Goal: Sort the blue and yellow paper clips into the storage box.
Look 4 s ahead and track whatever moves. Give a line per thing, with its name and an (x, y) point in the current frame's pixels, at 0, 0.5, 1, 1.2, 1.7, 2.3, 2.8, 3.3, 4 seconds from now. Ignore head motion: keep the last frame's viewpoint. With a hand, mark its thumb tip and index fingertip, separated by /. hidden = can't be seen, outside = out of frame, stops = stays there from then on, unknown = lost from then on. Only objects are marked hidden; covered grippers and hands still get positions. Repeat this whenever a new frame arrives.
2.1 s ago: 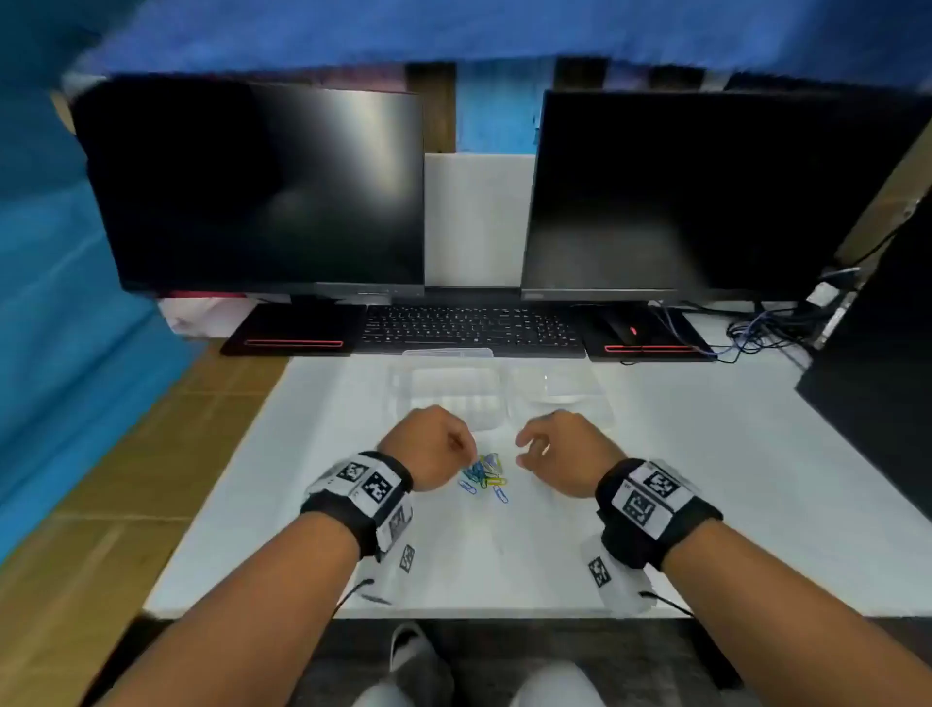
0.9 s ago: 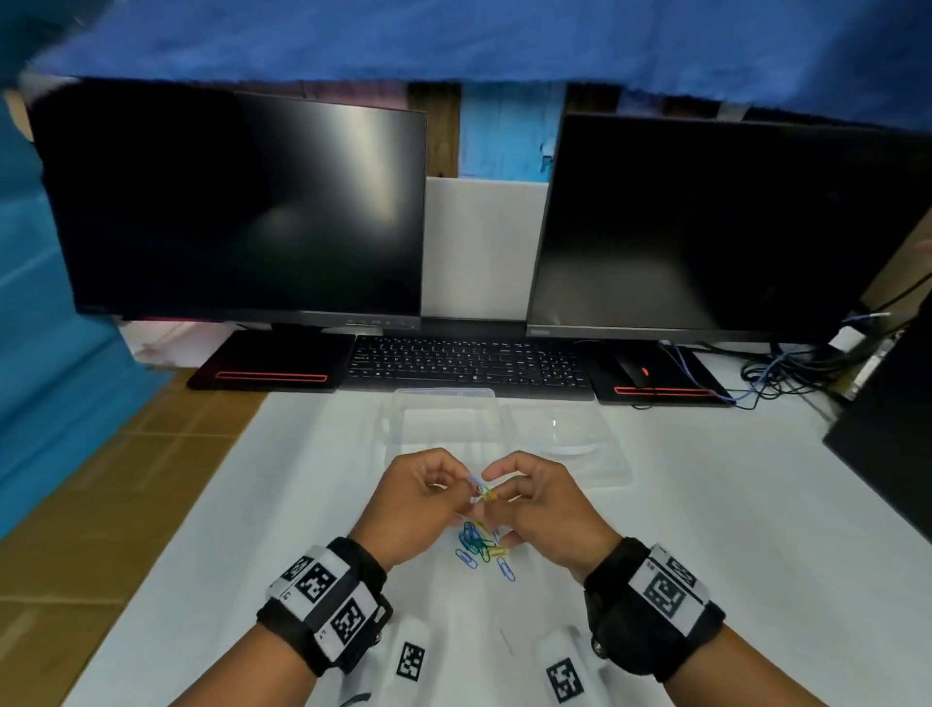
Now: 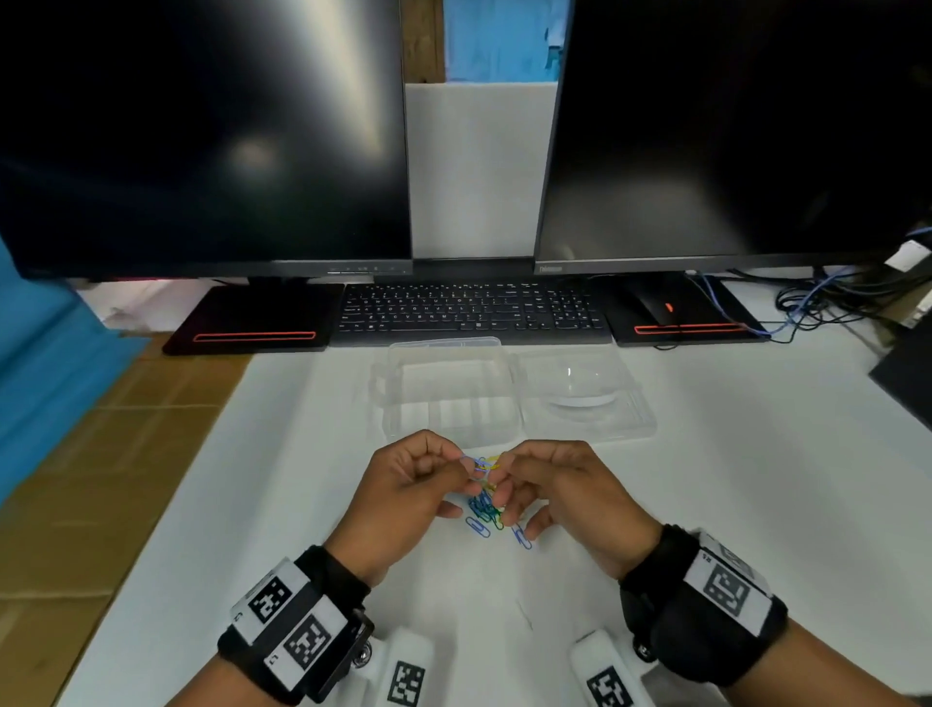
light blue paper clip: (479, 465) (481, 467) (480, 481) (479, 470) (481, 464) (429, 403) (455, 388) (448, 402) (435, 362)
yellow paper clip: (492, 462) (492, 472) (491, 479) (487, 486) (499, 455) (490, 478) (515, 446) (510, 451) (444, 399)
left hand: (468, 464)/(464, 466) (471, 463)/(472, 461) (476, 494)/(489, 476) (466, 471)/(486, 459) (460, 473)/(478, 454) (416, 416)/(421, 408) (447, 392)/(451, 391) (436, 406)/(442, 407) (423, 395)/(432, 400)
right hand: (504, 465)/(489, 484) (500, 475)/(496, 484) (500, 474)/(502, 487) (493, 485)/(497, 497) (508, 455)/(511, 468) (502, 476)/(493, 490) (529, 446)/(532, 459) (523, 453)/(525, 466) (486, 394)/(496, 410)

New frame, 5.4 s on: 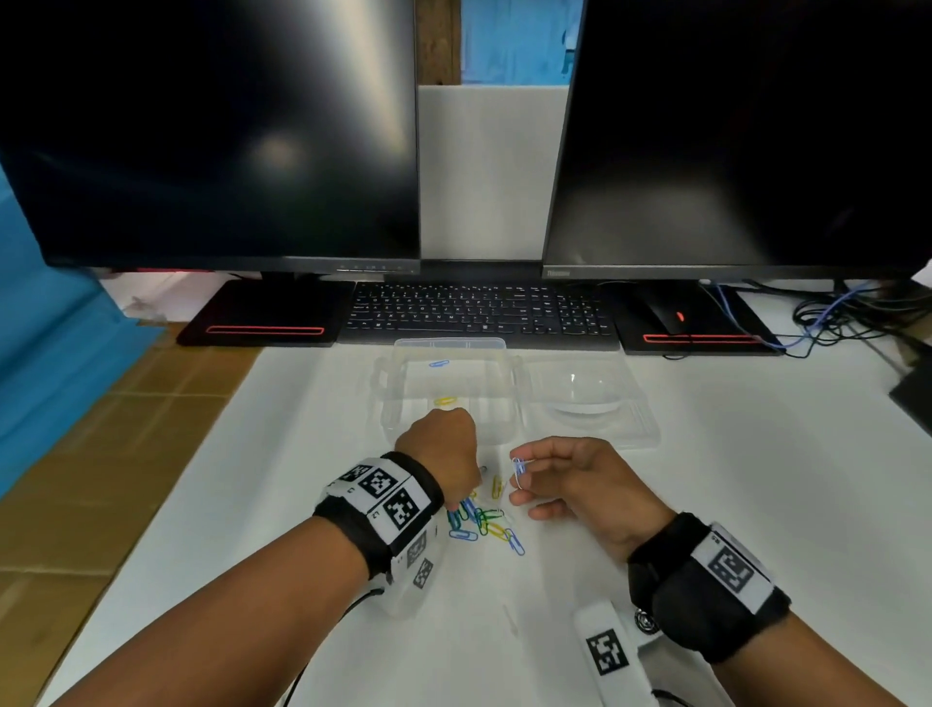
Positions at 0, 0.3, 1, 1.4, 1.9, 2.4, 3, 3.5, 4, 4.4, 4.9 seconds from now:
light blue paper clip: hidden hidden (430, 324) (442, 341) (456, 361) stops
light blue paper clip: (520, 468) (515, 457) (499, 451) (508, 450) (490, 455) (471, 462) (467, 459) (479, 445) (481, 445) (475, 441) (473, 446)
white paper clip: hidden hidden hidden (502, 459) (482, 459) (461, 466) hidden hidden hidden hidden (476, 464)
left hand: (463, 481)/(458, 473) (475, 456)/(462, 468) (419, 333)/(430, 333) (461, 350)/(474, 354) (470, 463)/(483, 452) (445, 477)/(460, 480) (460, 470)/(460, 458) (455, 459)/(462, 442) (461, 468)/(473, 443) (462, 469)/(460, 440) (468, 478)/(482, 463)
right hand: (521, 477)/(511, 462) (513, 469)/(508, 467) (498, 465)/(492, 453) (517, 439)/(508, 445) (507, 451)/(499, 454) (491, 461)/(488, 468) (484, 461)/(483, 470) (493, 455)/(491, 463) (492, 462)/(491, 466) (491, 454)/(488, 464) (491, 453)/(490, 460)

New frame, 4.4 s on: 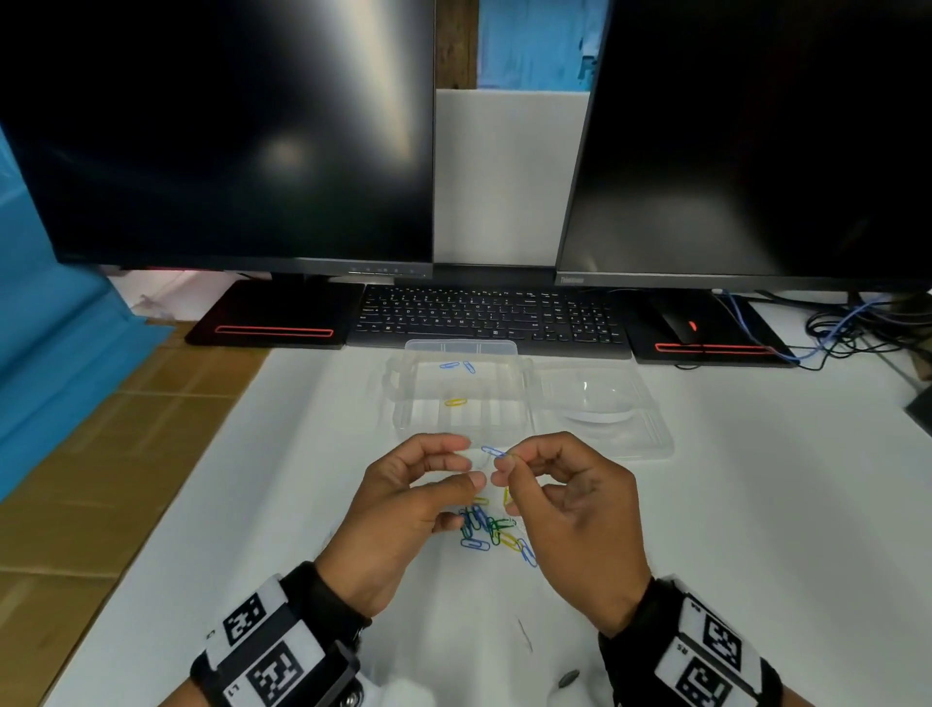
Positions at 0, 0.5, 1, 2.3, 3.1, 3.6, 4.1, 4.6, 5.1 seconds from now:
light blue paper clip: (492, 450) (490, 454) (474, 479) (514, 445) (547, 422) (553, 431) (517, 399) (487, 372) (487, 372)
white paper clip: hidden (493, 473) (450, 455) hidden hidden hidden hidden hidden hidden
left hand: (478, 478)/(476, 448) (484, 488)/(499, 473) (449, 460)/(453, 461) (405, 413)/(399, 424) (522, 497)/(503, 469) (515, 464)/(501, 474) (447, 453)/(443, 435) (491, 487)/(493, 481) (477, 504)/(486, 494)
right hand: (509, 463)/(506, 474) (508, 463)/(508, 470) (487, 487)/(486, 497) (531, 454)/(531, 457) (563, 428)/(557, 428) (571, 441)/(565, 441) (502, 381)/(499, 378) (497, 511)/(498, 508) (515, 476)/(509, 472)

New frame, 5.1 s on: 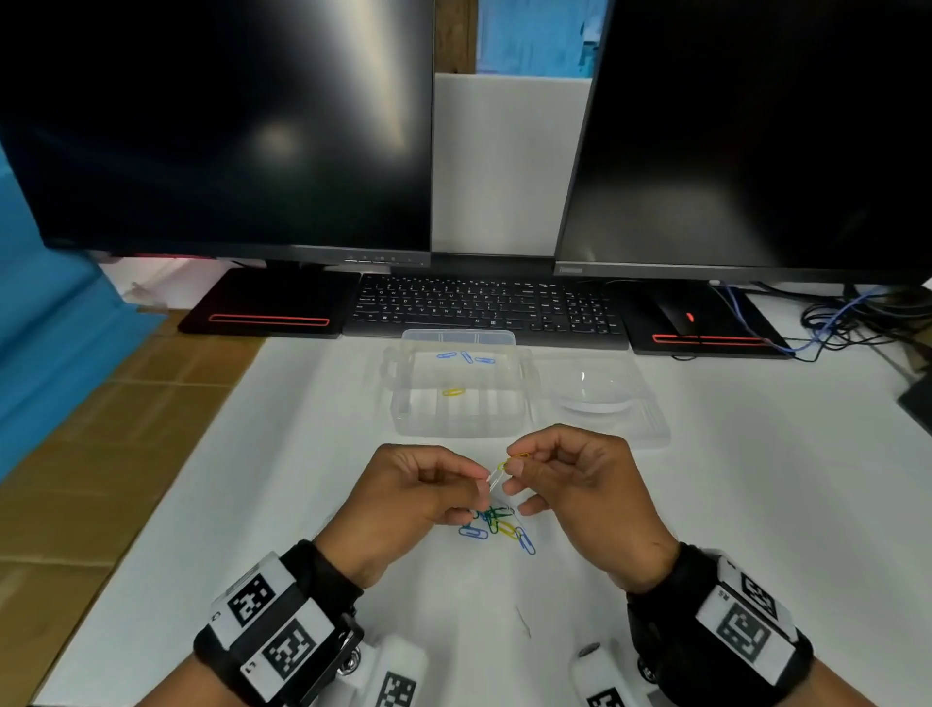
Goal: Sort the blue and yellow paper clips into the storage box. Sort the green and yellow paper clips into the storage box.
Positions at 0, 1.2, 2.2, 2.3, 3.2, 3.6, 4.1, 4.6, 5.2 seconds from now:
yellow paper clip: (504, 468) (497, 465) (493, 419) (474, 388) (454, 392) stops
green paper clip: hidden hidden hidden hidden hidden hidden (513, 480) (537, 477) (519, 455)
yellow paper clip: hidden hidden hidden hidden hidden (525, 498) (537, 483) (547, 470) (531, 455)
green paper clip: hidden hidden hidden hidden hidden (507, 475) (500, 446) (478, 474) hidden
left hand: (476, 492)/(485, 482) (460, 492)/(467, 502) (431, 404)/(420, 429) (448, 440)/(435, 464) (469, 515)/(478, 504) (506, 487)/(507, 485) (489, 440)/(497, 446) (488, 450)/(494, 452) (510, 459)/(517, 459)
right hand: (514, 465)/(508, 460) (513, 462)/(508, 470) (502, 429)/(504, 433) (485, 396)/(486, 395) (510, 515)/(500, 513) (515, 481)/(510, 491) (529, 465)/(514, 459) (540, 449)/(531, 438) (532, 467)/(523, 451)

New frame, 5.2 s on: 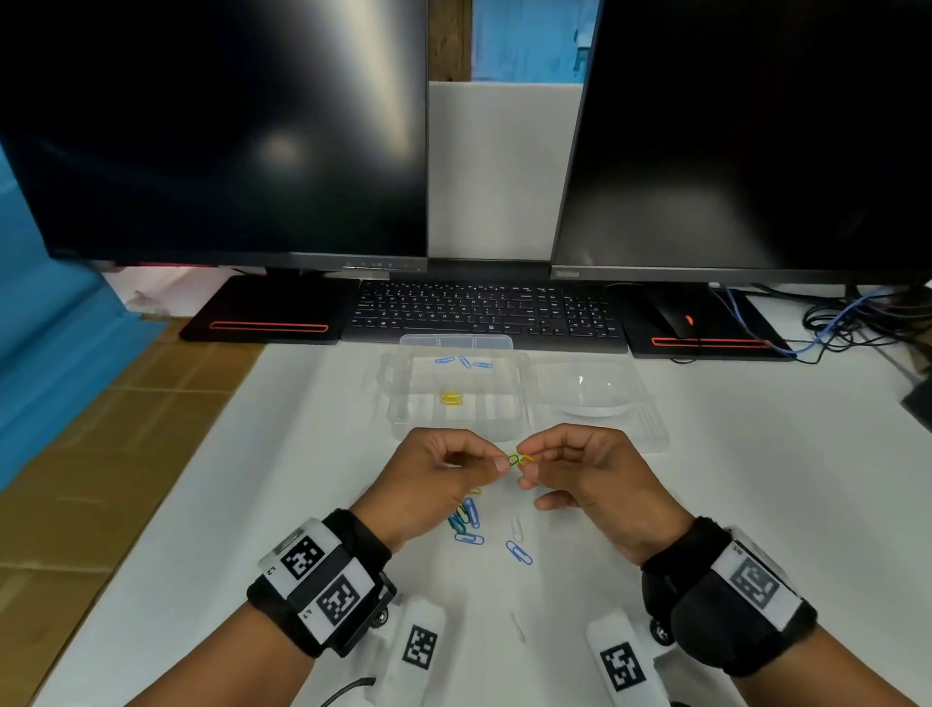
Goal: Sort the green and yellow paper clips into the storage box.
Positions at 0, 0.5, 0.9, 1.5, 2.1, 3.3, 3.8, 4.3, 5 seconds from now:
green paper clip: (514, 459) (499, 450) (502, 437) (507, 422) (505, 413) (490, 425) stops
yellow paper clip: (526, 459) (512, 452) (517, 444) (511, 452) (528, 460) (443, 404) stops
green paper clip: hidden hidden hidden hidden (474, 494) (469, 495) (480, 471) (489, 461) (489, 461)
left hand: (505, 464)/(511, 463) (488, 450)/(497, 459) (493, 441)/(505, 445) (499, 436)/(504, 431) (488, 414)/(502, 419) (466, 506)/(452, 513) (468, 471)/(464, 477) (470, 474)/(479, 457) (446, 470)/(455, 442)
right hand: (527, 471)/(517, 456) (522, 456)/(515, 459) (530, 447)/(521, 451) (520, 456)/(515, 464) (541, 460)/(537, 469) (485, 489)/(470, 483) (486, 486)/(462, 459) (499, 464)/(487, 471) (503, 462)/(494, 470)

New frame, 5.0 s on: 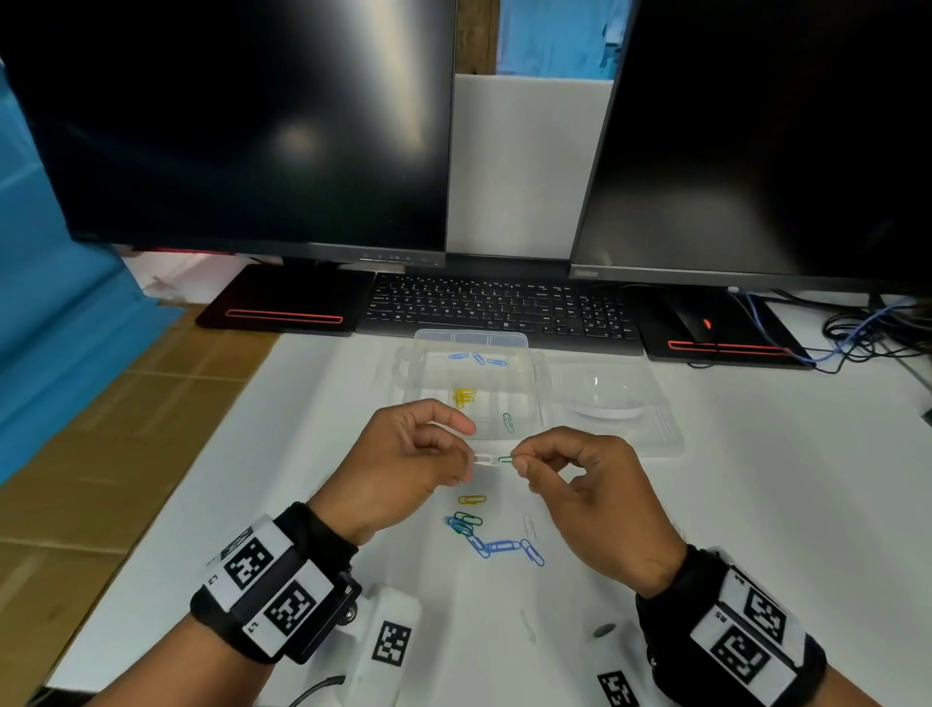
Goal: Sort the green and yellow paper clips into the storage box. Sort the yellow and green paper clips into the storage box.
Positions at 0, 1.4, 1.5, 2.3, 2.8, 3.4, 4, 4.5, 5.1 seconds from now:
green paper clip: (505, 459) (501, 333) (501, 326) (520, 409) stops
yellow paper clip: (472, 499) (472, 499) (472, 499) hidden hidden hidden (480, 458) (483, 401) (483, 401)
left hand: (461, 466)/(472, 438) (452, 459)/(444, 463) (449, 467)/(443, 470) (476, 506)/(463, 499) (471, 506)/(461, 505) (478, 490)/(473, 492) (470, 482)/(471, 455) (456, 494)/(457, 495) (473, 519)/(475, 530)
right hand: (520, 460)/(511, 468) (512, 339)/(507, 351) (522, 327)/(516, 340) (516, 533)/(524, 521) (461, 385)/(458, 387) (515, 396)/(508, 406) (486, 473)/(477, 473) (503, 405)/(493, 410) (497, 559)/(502, 541)

